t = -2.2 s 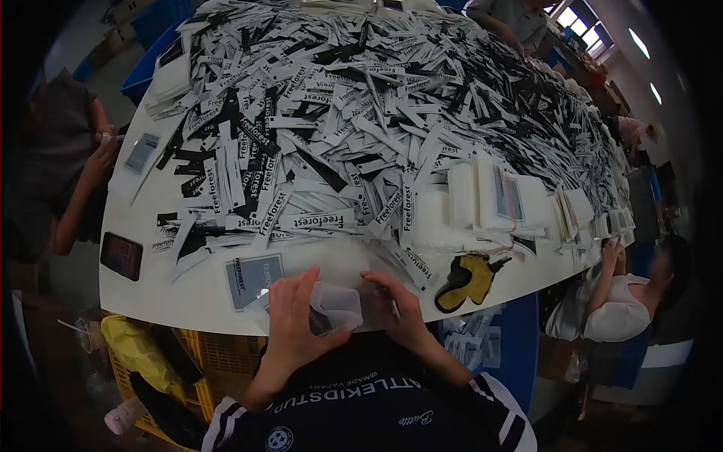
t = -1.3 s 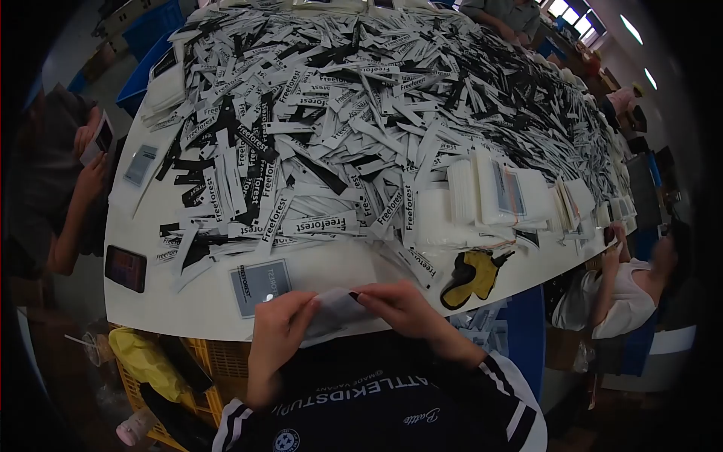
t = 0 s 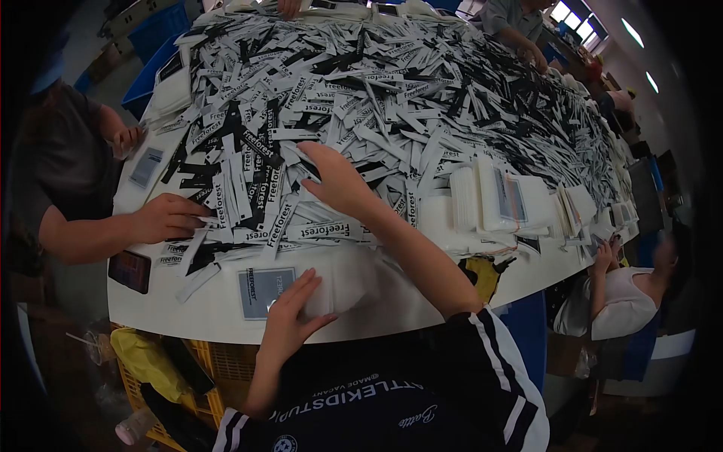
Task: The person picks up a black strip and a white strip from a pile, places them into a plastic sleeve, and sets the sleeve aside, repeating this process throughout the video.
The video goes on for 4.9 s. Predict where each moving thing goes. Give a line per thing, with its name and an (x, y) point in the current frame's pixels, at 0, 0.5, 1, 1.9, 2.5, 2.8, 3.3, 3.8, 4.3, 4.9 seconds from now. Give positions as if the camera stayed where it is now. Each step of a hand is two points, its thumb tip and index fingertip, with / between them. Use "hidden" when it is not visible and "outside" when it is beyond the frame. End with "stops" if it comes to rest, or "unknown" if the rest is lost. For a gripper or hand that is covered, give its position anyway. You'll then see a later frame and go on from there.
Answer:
plastic sleeve with grey label: (307, 288) (305, 283) (306, 297) (284, 304) (312, 323) (348, 321) (318, 318) (313, 324) (337, 326) (343, 332)
black and white strip pair: hidden (366, 169) (417, 308) (335, 327) (401, 332) (449, 286) (412, 282) (383, 295) (350, 314) (340, 334)
left hand: (331, 317)/(319, 281) (313, 303)/(311, 295) (332, 307)/(323, 318) (332, 317)/(318, 311) (359, 367)/(363, 365) (366, 337)/(347, 309) (359, 327)/(345, 302) (370, 335)/(355, 311) (327, 313)/(325, 312) (343, 316)/(339, 316)
right hand: (303, 177)/(300, 148) (353, 179)/(361, 166) (395, 298)/(395, 305) (333, 326)/(324, 291) (366, 338)/(364, 322) (445, 281)/(436, 263) (413, 276)/(399, 270) (356, 308)/(345, 293) (366, 308)/(352, 299) (354, 325)/(356, 324)

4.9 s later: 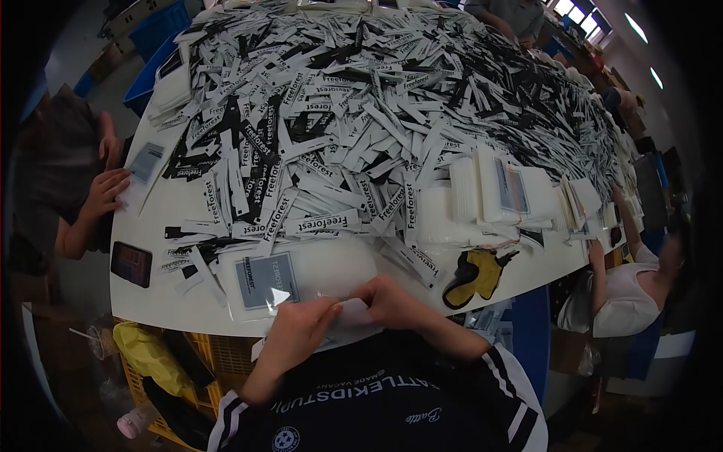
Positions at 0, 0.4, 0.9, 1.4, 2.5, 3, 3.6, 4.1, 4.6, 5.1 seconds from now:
plastic sleeve with grey label: (337, 324) (323, 316) (428, 325) hidden hidden hidden hidden hidden hidden hidden
plastic sleeve with grey label: (302, 275) (302, 275) (302, 275) (303, 274) (299, 282) (283, 296) (295, 311) (340, 310) (329, 315) (342, 312)
black and white strip pair: (337, 327) (313, 326) (428, 325) hidden hidden hidden hidden hidden hidden hidden
black and white strip pair: hidden hidden hidden (378, 159) (347, 292) (333, 297) (374, 321) (414, 282) (394, 292) (357, 297)
left hand: (339, 308)/(335, 309) (315, 299)/(314, 297) (345, 322)/(341, 291) (320, 300)/(308, 271) (341, 312)/(331, 314) (329, 297)/(323, 298) (340, 357)/(326, 349) (365, 327)/(348, 301) (370, 320)/(348, 300) (324, 301)/(326, 295)
right hand: (351, 318)/(353, 317) (357, 301)/(345, 294) (438, 323)/(426, 306) (377, 173)/(374, 163) (341, 296)/(351, 297) (332, 310)/(328, 282) (347, 337)/(353, 322) (396, 280)/(389, 272) (378, 295)/(355, 281) (381, 285)/(378, 266)

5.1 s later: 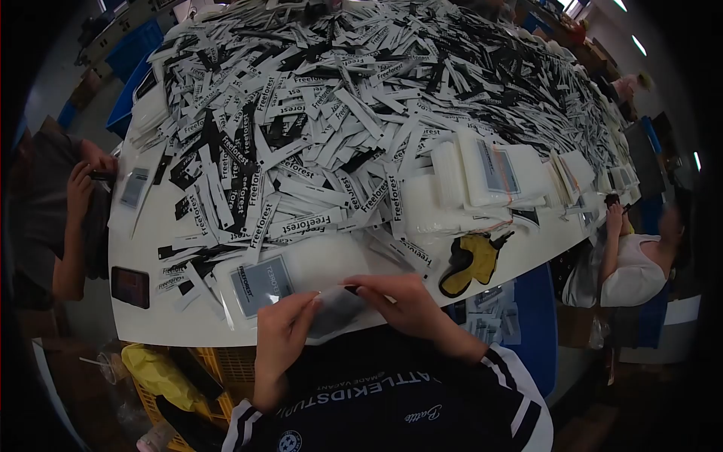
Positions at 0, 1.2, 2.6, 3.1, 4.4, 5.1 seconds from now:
plastic sleeve with grey label: (325, 316) (433, 320) hidden hidden hidden hidden
plastic sleeve with grey label: (296, 275) (296, 275) (273, 300) (289, 308) (285, 288) (325, 302)
black and white strip pair: (345, 298) (433, 320) hidden hidden hidden hidden
black and white strip pair: hidden hidden (402, 285) (402, 314) (333, 332) (402, 274)
left hand: (314, 304)/(315, 299) (340, 318)/(331, 290) (293, 306)/(287, 321) (332, 313)/(325, 317) (321, 307)/(306, 296) (348, 319)/(317, 289)
right hand: (368, 284)/(362, 265) (434, 316)/(424, 299) (386, 268)/(388, 267) (371, 308)/(379, 306) (337, 315)/(324, 285) (389, 270)/(380, 261)

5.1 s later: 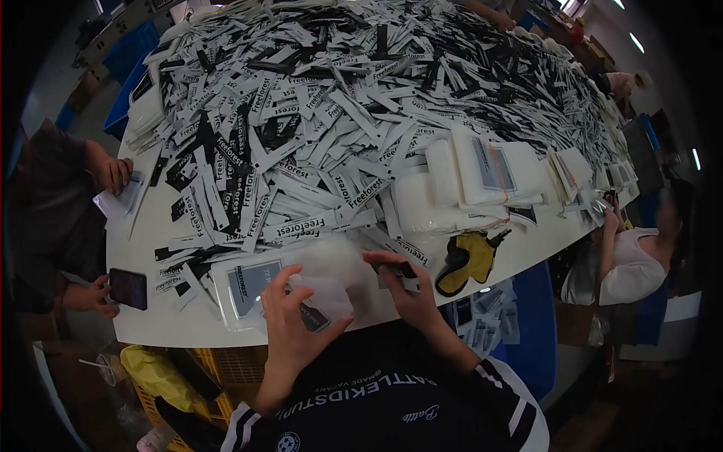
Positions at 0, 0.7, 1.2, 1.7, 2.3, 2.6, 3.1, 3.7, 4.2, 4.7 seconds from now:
plastic sleeve with grey label: (317, 303) (315, 321) (325, 332) (323, 337) (330, 323) (352, 341) hidden hidden hidden hidden
black and white strip pair: (396, 273) (373, 276) (327, 331) (314, 347) (315, 331) (338, 342) hidden hidden hidden hidden
black and white strip pair: hidden hidden hidden hidden hidden hidden hidden hidden (297, 73) (322, 128)
left hand: (343, 319)/(311, 289) (319, 314)/(293, 280) (304, 315)/(306, 312) (327, 326)/(318, 313) (327, 304)/(324, 294) (338, 289)/(335, 284) (348, 336)/(351, 316) (338, 298)/(331, 267) (337, 293)/(323, 264) (335, 291)/(321, 263)
right hand: (383, 270)/(374, 261) (341, 293)/(325, 277) (355, 314)/(353, 314) (345, 317)/(336, 319) (356, 302)/(349, 303) (358, 292)/(357, 287) (457, 323)/(464, 311) (331, 147)/(316, 130) (297, 93)/(287, 85) (301, 137)/(306, 129)

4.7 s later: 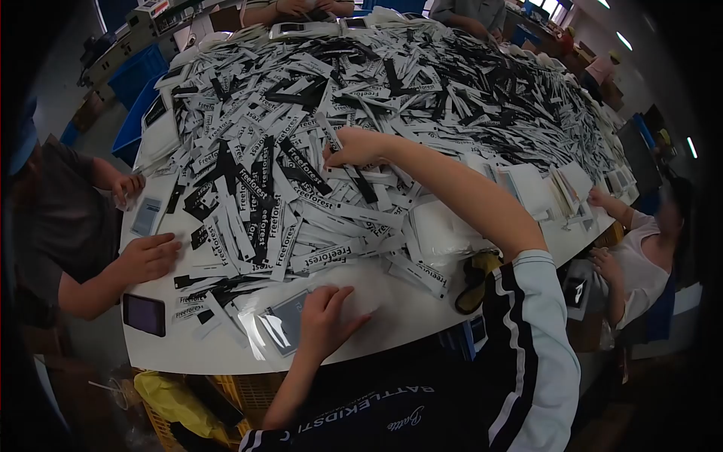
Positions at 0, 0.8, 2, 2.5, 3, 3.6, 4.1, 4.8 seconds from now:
plastic sleeve with grey label: (316, 303) (315, 299) (302, 337) (332, 339) (365, 325) (380, 343) (374, 362) (390, 344)
black and white strip pair: (345, 160) (419, 298) (346, 355) (414, 340) (465, 303) (433, 314) (374, 362) (390, 346)
left hand: (363, 315)/(350, 289) (325, 320)/(313, 293) (350, 343)/(347, 330) (388, 376)/(370, 348) (383, 348)/(372, 297) (377, 342)/(361, 311) (366, 344)/(363, 341) (378, 340)/(369, 328)
right hand: (326, 169)/(329, 161) (400, 285)/(395, 290) (350, 344)/(339, 314) (379, 354)/(375, 335) (476, 297)/(458, 273) (415, 322)/(391, 292) (389, 349)/(374, 344) (413, 337)/(410, 331)

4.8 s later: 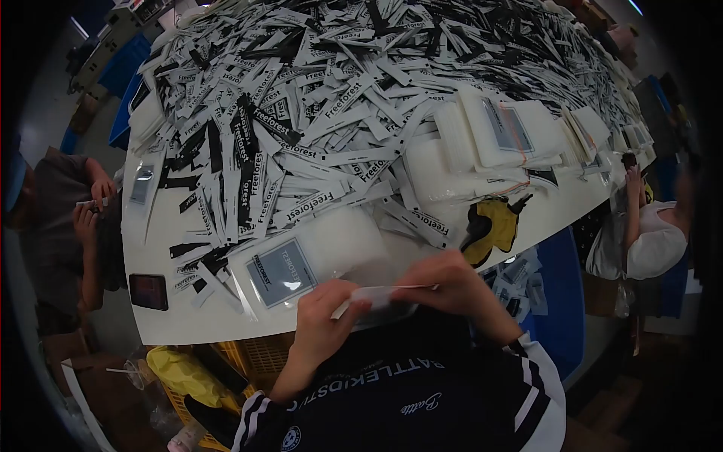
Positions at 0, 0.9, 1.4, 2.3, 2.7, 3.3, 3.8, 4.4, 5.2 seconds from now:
plastic sleeve with grey label: (310, 262) (297, 268) (294, 267) (324, 287) (306, 287) (299, 273) (333, 289) (337, 306) (351, 311)
black and white strip pair: hidden (249, 203) (251, 165) (441, 276) (369, 279) (345, 306) (447, 243) (344, 290) (349, 313)
black Freeforest strip: (245, 147) (245, 147) (234, 148) (360, 155) stops
left hand: (362, 300)/(353, 286) (318, 276)/(311, 270) (302, 266)/(297, 274) (339, 287)/(334, 298) (356, 296)/(341, 305) (314, 288)/(294, 278) (368, 305)/(340, 246) (326, 286)/(329, 279) (332, 301)/(332, 297)
right hand: (402, 297)/(399, 290) (274, 212)/(256, 208) (257, 162)/(241, 151) (414, 258)/(412, 267) (358, 303)/(359, 292) (351, 294)/(336, 264) (428, 248)/(415, 235) (372, 276)/(366, 258) (360, 304)/(347, 295)

